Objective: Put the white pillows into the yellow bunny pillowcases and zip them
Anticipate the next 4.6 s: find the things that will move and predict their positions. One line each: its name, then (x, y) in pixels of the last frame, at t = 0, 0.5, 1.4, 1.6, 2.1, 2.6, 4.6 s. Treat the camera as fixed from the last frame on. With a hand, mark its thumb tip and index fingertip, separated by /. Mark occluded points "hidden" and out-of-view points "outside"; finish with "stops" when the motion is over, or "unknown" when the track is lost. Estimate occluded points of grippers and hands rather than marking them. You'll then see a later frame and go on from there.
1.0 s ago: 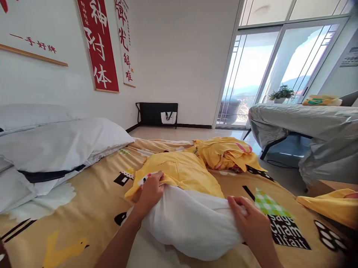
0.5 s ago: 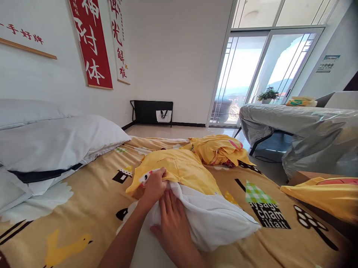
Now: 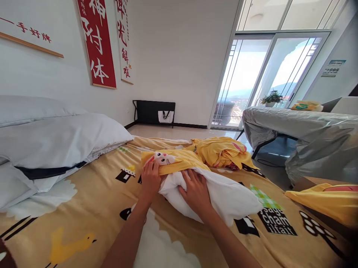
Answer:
white pillow: (210, 197) (230, 199) (230, 208) (225, 220) (224, 223) (230, 231) (176, 206)
yellow bunny pillowcase: (175, 161) (181, 160) (186, 167) (185, 173) (187, 175) (187, 177) hidden
left hand: (159, 170)/(161, 165) (187, 175)/(187, 173) (190, 180)/(192, 178) (189, 198)/(189, 198) (187, 192)/(188, 191) (196, 200)/(193, 201) unknown
right hand: (182, 183)/(180, 169) (205, 186)/(209, 175) (188, 218)/(180, 212) (219, 221)/(220, 207) (190, 221)/(182, 217) (201, 235)/(192, 222) (172, 210)/(174, 216)

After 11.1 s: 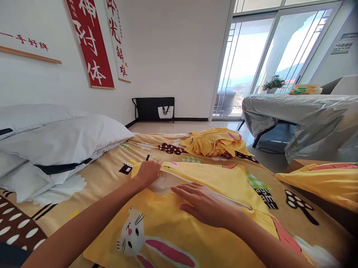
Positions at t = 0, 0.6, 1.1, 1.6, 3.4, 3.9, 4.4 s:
white pillow: (176, 183) (190, 190) (195, 198) hidden (182, 176) (182, 181) (184, 168)
yellow bunny pillowcase: (190, 216) (189, 215) (189, 214) (188, 208) (190, 209) (185, 210) (187, 195)
left hand: (155, 167)/(158, 166) (145, 157)/(148, 157) (141, 166)/(143, 167) (145, 158)/(145, 159) (135, 175)/(135, 173) (134, 175)/(134, 184) (129, 167)/(126, 173)
right hand: (182, 204)/(172, 189) (152, 186)/(149, 179) (156, 183)/(155, 171) unknown

